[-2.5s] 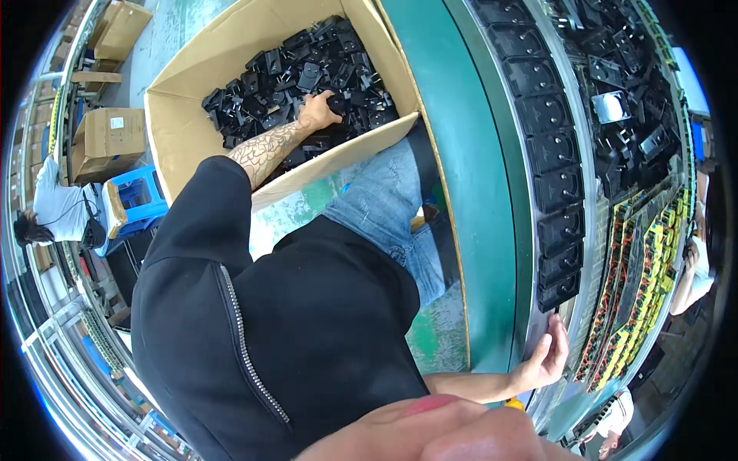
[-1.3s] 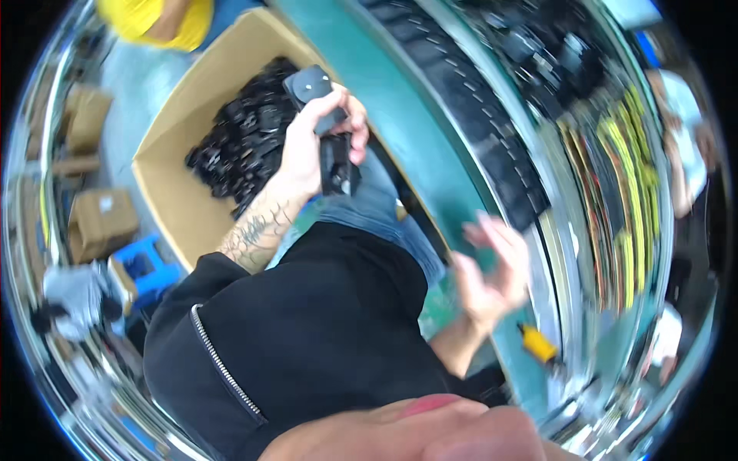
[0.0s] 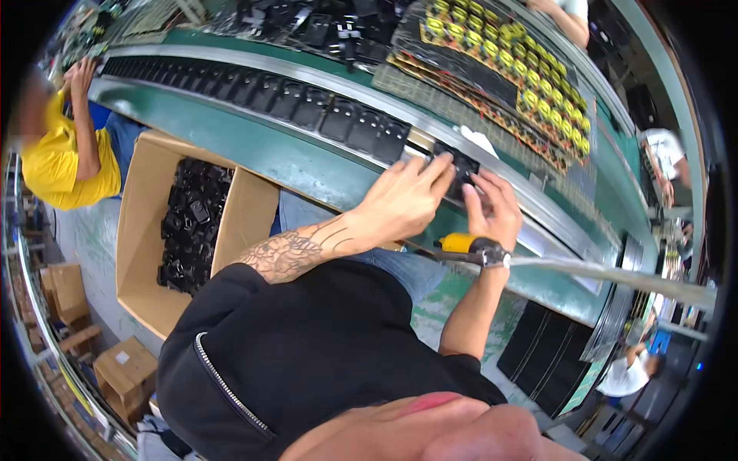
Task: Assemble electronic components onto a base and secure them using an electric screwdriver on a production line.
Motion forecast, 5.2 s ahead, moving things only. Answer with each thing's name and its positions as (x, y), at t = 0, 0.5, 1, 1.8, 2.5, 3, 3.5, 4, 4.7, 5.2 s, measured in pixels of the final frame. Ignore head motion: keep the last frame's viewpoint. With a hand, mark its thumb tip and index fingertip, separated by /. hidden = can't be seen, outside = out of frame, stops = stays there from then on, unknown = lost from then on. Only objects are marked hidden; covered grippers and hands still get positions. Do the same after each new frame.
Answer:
black plug housing: hidden hidden hidden hidden hidden hidden hidden (510, 188) (513, 212) (481, 193)
black plug housing: hidden hidden hidden hidden hidden (137, 163) (438, 133) (487, 163) (501, 158) (471, 154)
black plug housing: hidden hidden hidden hidden hidden (140, 184) (433, 151) (473, 175) (482, 152) (461, 155)
black plug housing: hidden hidden hidden hidden hidden (144, 206) (407, 172) (452, 210) (465, 183) (439, 179)
left hand: (429, 196)/(453, 173) (229, 237)/(225, 237) (249, 227)/(241, 216) (206, 285)/(200, 274) (218, 217)/(219, 212) (137, 178)/(133, 164) (420, 131)/(419, 100) (476, 177)/(477, 155) (485, 143)/(484, 142) (447, 123)/(454, 133)
right hand: (471, 190)/(477, 178) (476, 195)/(475, 177) (474, 193)/(474, 174) (469, 193)/(468, 179) (463, 191)/(463, 180) (466, 189)/(468, 179) (457, 203)/(498, 160) (489, 199)/(524, 177) (530, 216)/(543, 208) (497, 209)/(501, 200)

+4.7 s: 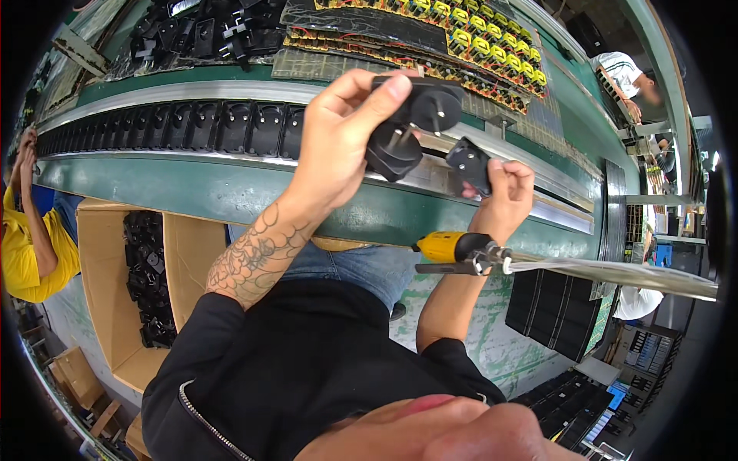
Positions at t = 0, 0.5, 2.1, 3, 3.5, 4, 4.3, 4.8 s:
black plug housing: (354, 140) (354, 140) (354, 140) (354, 140) (369, 133) (406, 155) stops
black plug housing: hidden hidden hidden hidden (402, 146) (432, 158) stops
black plug housing: (470, 167) (426, 156) (439, 160) stops
black plug housing: (434, 106) (392, 113) (467, 167) stops
black plug housing: (398, 104) (368, 117) (489, 174) stops
black plug housing: (393, 152) (356, 158) (401, 172) (457, 179) (533, 201) (518, 189) (517, 186) (524, 187)
black plug housing: (294, 133) (294, 133) (294, 133) (294, 133) (294, 133) (302, 126) (344, 136) (373, 142)
left hand: (402, 92)/(402, 93) (343, 84)/(359, 95) (429, 132)/(434, 112) (470, 110)/(479, 108) (388, 201)/(403, 164) (322, 183)/(326, 159) (340, 182)/(349, 158) (375, 204)/(387, 173)
right hand: (494, 166)/(506, 151) (452, 169)/(454, 157) (502, 179)/(500, 168) (456, 176)/(468, 144) (540, 200)/(542, 175) (519, 173)/(523, 159) (528, 166)/(528, 156) (533, 145)/(536, 137)

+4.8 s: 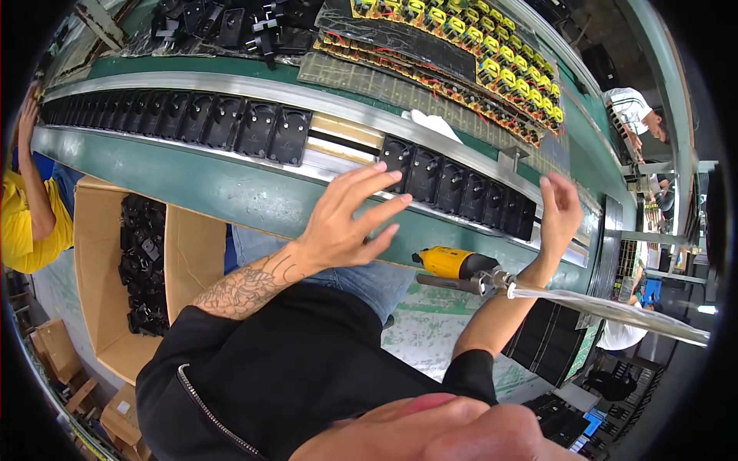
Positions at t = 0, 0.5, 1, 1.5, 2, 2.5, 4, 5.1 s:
green circuit board with wires: hidden (514, 65) (445, 97) (415, 108) (410, 112) (417, 115) (390, 109) (381, 104)
yellow electric screwdriver: (455, 264) (455, 264) (455, 264) (455, 264) (455, 264) (455, 264) (453, 152) (434, 145)
left hand: (388, 224)/(405, 197) (389, 235)/(399, 211) (445, 85)/(454, 81) (405, 110)/(414, 80) (399, 111)/(406, 87) unknown
right hand: (542, 180)/(547, 172) (503, 61)/(507, 56) (484, 123)/(495, 106) (415, 150)/(438, 119) (410, 148)/(432, 120) (409, 147)/(432, 120) (458, 109)/(468, 103) (441, 109)/(454, 108)

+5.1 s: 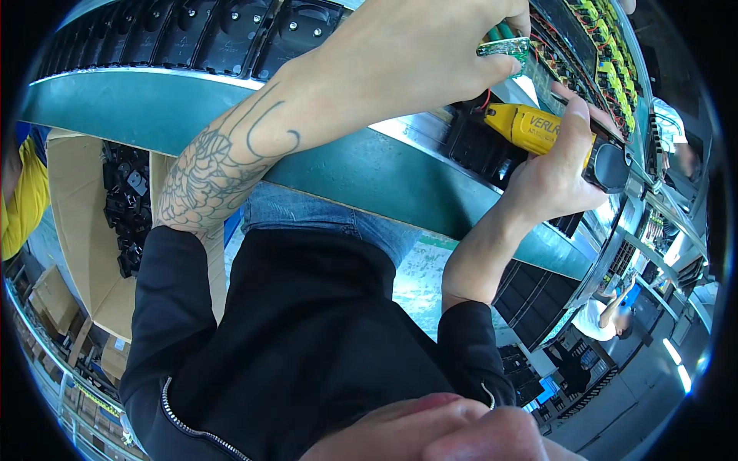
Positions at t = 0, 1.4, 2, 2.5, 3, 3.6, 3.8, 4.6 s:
green circuit board with wires: (504, 56) (528, 66) (530, 83) (528, 87) (523, 89) (526, 94) (532, 97) (536, 97)
yellow electric screwdriver: (548, 135) (529, 289) (529, 289) (529, 289) (529, 289) (529, 289) (529, 289) (575, 161)
left hand: (504, 57)/(505, 41) (522, 67)/(542, 49) (527, 75)/(549, 64) (523, 78)/(549, 67) (521, 83)/(545, 70) (509, 107)/(533, 81) (508, 105)/(529, 77) (508, 105)/(510, 76)
right hand: (574, 102)/(583, 104) (506, 116)/(508, 103) (510, 120)/(514, 111) (512, 123)/(515, 113) (510, 127)/(517, 116) (541, 164)/(571, 132) (571, 327)/(602, 274) (596, 153)/(616, 139)

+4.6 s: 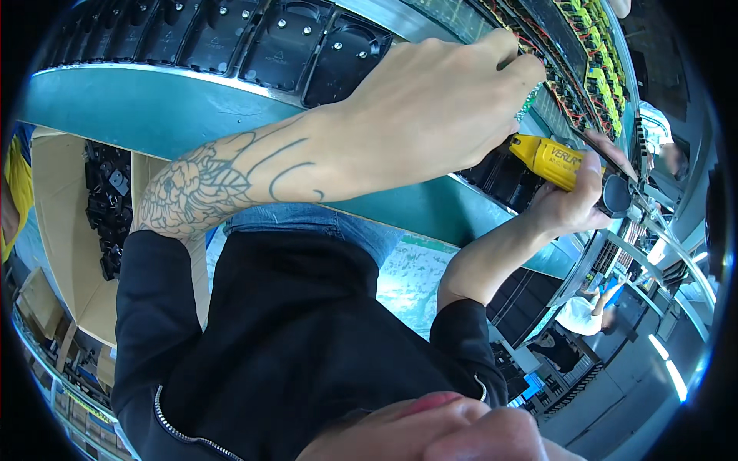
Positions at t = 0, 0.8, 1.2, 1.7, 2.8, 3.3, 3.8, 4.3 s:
black plug housing: (482, 168) (482, 168) (482, 168) (482, 168) (465, 129) (468, 177) stops
green circuit board with wires: (527, 101) hidden hidden (537, 111) (521, 52) stops
green circuit board with wires: hidden hidden hidden hidden (593, 83) (615, 107) (568, 131) (549, 121)
yellow electric screwdriver: (563, 165) (560, 167) (560, 164) (516, 274) (510, 271) stops
left hand: (498, 108)/(502, 79) (490, 104)/(500, 77) (484, 103)/(503, 77) (504, 104)/(549, 81) (438, 175)/(483, 160) (614, 134)/(603, 91) (567, 146)/(562, 119) (549, 134)/(545, 97)
right hand: (585, 157)/(605, 144) (582, 153)/(599, 143) (588, 153)/(596, 133) (514, 300)/(555, 260) (601, 100)/(606, 92) (641, 146)/(638, 136) (541, 157)/(552, 156) (523, 152)/(537, 150)

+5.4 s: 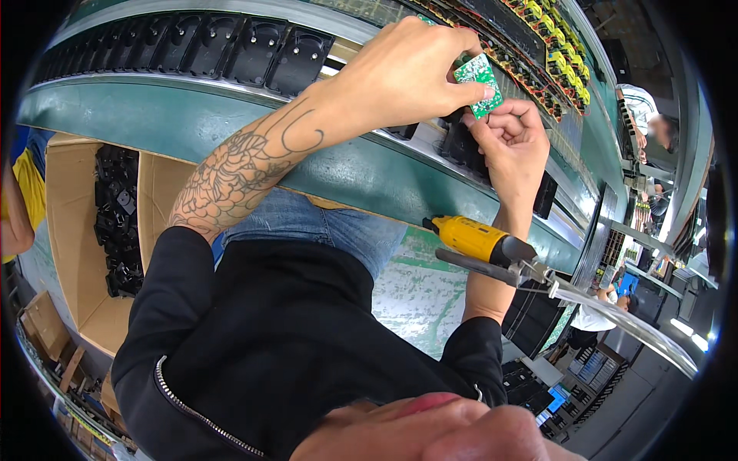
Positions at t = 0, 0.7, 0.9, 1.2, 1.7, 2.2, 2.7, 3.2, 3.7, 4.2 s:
green circuit board with wires: (479, 85) (478, 89) (475, 86) (478, 86) (470, 76) (470, 76) (469, 78) (469, 78) (474, 79) (495, 101)
yellow electric screwdriver: (480, 241) (480, 241) (480, 241) (472, 229) (528, 145) (523, 143) (522, 140) (522, 138) (505, 219) (435, 298)
left hand: (475, 92)/(471, 58) (478, 96)/(480, 61) (476, 92)/(471, 60) (476, 90)/(468, 57) (474, 83)/(471, 54) (474, 78)/(463, 55) (477, 77)/(463, 57) (472, 77)/(463, 57) (475, 78)/(469, 55) (480, 102)/(492, 76)
right hand: (471, 123)/(493, 111) (468, 128)/(492, 128) (492, 128)/(510, 130) (484, 289)/(491, 214) (529, 123)/(556, 116) (523, 122)/(547, 117) (524, 123)/(547, 118) (524, 120)/(548, 116) (533, 205)/(544, 161) (490, 133)/(495, 127)

